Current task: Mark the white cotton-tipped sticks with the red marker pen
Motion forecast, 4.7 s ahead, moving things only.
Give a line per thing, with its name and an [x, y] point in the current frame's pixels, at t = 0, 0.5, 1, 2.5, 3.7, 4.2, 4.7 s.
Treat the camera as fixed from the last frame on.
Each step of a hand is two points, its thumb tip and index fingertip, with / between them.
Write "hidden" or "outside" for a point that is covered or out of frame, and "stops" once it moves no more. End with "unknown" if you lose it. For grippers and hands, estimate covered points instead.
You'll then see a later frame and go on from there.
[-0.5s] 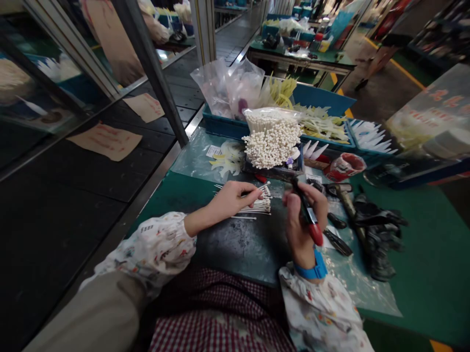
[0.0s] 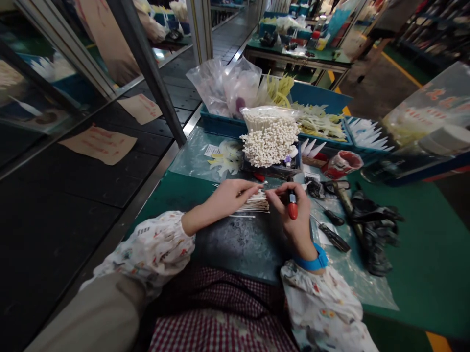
red-capped marker pen: [292, 203] [290, 207] [296, 219] [303, 217] [291, 210] [297, 213] [304, 216]
small bunch of white cotton-tipped sticks: hidden hidden hidden hidden [239, 126] [231, 113] [264, 198]
left hand: [259, 189]/[262, 194] [258, 186]/[259, 195] [259, 189]/[259, 198] [249, 143]/[250, 142] [237, 130]/[246, 132] [223, 112]/[236, 115] [269, 203]/[271, 211]
right hand: [267, 192]/[277, 193] [280, 191]/[280, 184] [276, 204]/[275, 200] [286, 206]/[287, 200] [282, 211]/[285, 192] unknown

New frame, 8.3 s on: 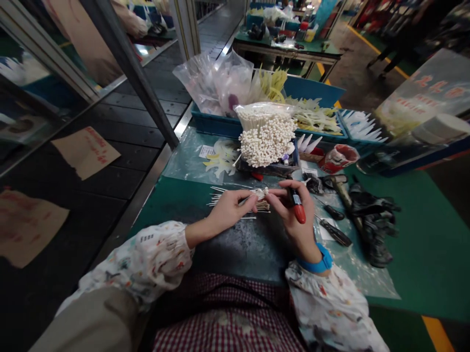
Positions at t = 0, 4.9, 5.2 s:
red-capped marker pen: [296, 203] [300, 231] [292, 223]
small bunch of white cotton-tipped sticks: [250, 198] [241, 193] [244, 193]
left hand: [259, 197]/[257, 213] [253, 194]/[251, 200] [256, 195]/[251, 203]
right hand: [268, 195]/[281, 187] [273, 215]/[282, 209] [269, 208]/[274, 204]

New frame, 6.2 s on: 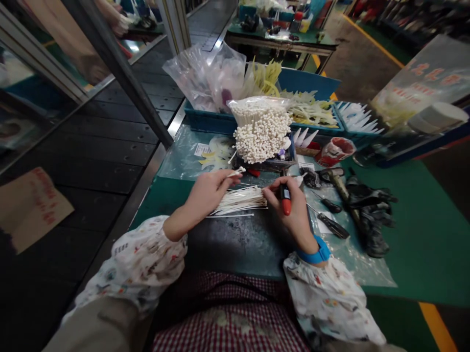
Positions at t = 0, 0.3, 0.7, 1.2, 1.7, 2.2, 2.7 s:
red-capped marker pen: [285, 198] [286, 201] [291, 198] [286, 199] [292, 197] [295, 201] [307, 227]
small bunch of white cotton-tipped sticks: [228, 177] [235, 201] [238, 213] [237, 214] [239, 212] [238, 214] [233, 194]
left hand: [240, 178]/[245, 183] [253, 191]/[260, 203] [261, 202]/[266, 216] [260, 204]/[261, 217] [261, 204]/[261, 217] [259, 201]/[253, 212] [250, 191]/[248, 199]
right hand: [265, 190]/[273, 190] [265, 190]/[273, 188] [266, 192]/[279, 190] [260, 196]/[272, 191] [264, 191]/[277, 187] [264, 196]/[281, 191] [280, 214]/[283, 194]

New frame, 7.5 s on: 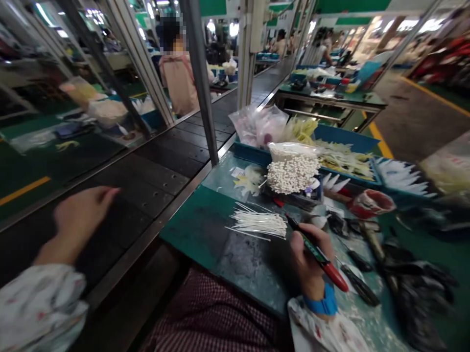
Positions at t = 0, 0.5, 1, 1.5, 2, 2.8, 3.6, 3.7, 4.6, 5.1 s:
red-capped marker pen: [316, 254] [315, 252] [310, 249] [308, 250] [306, 249] [327, 239] [307, 230] stops
small bunch of white cotton-tipped sticks: hidden hidden hidden hidden [276, 155] [266, 220] [268, 217] stops
left hand: [140, 182]/[140, 189] [264, 186]/[260, 186] [271, 171]/[273, 164] [275, 168]/[273, 168] [276, 155]/[276, 158] [286, 212]/[281, 223] [275, 219]/[269, 232] [275, 220]/[270, 231] [274, 219]/[267, 232] [277, 221]/[269, 237]
right hand: [294, 233]/[298, 227] [297, 231]/[296, 228] [294, 231]/[295, 227] [292, 231]/[291, 227] [290, 231]/[290, 228] [318, 219]/[320, 211] [286, 216]/[295, 214] [286, 216]/[295, 213] [285, 216]/[295, 215] [287, 216]/[298, 216]

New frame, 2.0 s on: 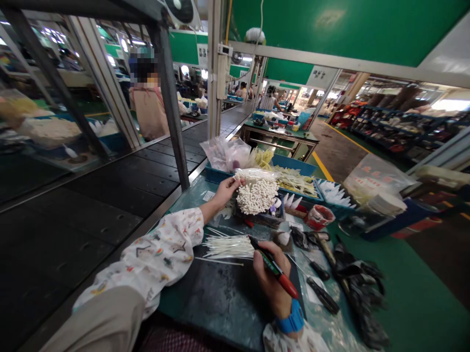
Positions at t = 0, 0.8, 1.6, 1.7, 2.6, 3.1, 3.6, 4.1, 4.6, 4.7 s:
red-capped marker pen: [273, 267] [290, 253] [274, 247] [274, 248] [275, 247] [276, 248] [276, 247] [274, 247] [273, 249] [272, 252]
small bunch of white cotton-tipped sticks: [243, 179] [237, 243] [239, 239] stops
left hand: [243, 179]/[243, 181] [254, 232]/[252, 244] [246, 241]/[241, 256] [246, 241]/[242, 255] [245, 241]/[239, 255] [247, 242]/[241, 260] [249, 242]/[240, 262] [250, 243]/[237, 262] [245, 241]/[237, 254] [245, 242]/[239, 255]
right hand: [259, 250]/[258, 248] [281, 234]/[282, 227] [255, 236]/[263, 232] [255, 236]/[262, 232] [254, 236]/[263, 233] [255, 235]/[265, 234] [255, 236]/[266, 234] [253, 237]/[263, 235] [252, 238]/[265, 239] [252, 239]/[264, 241]

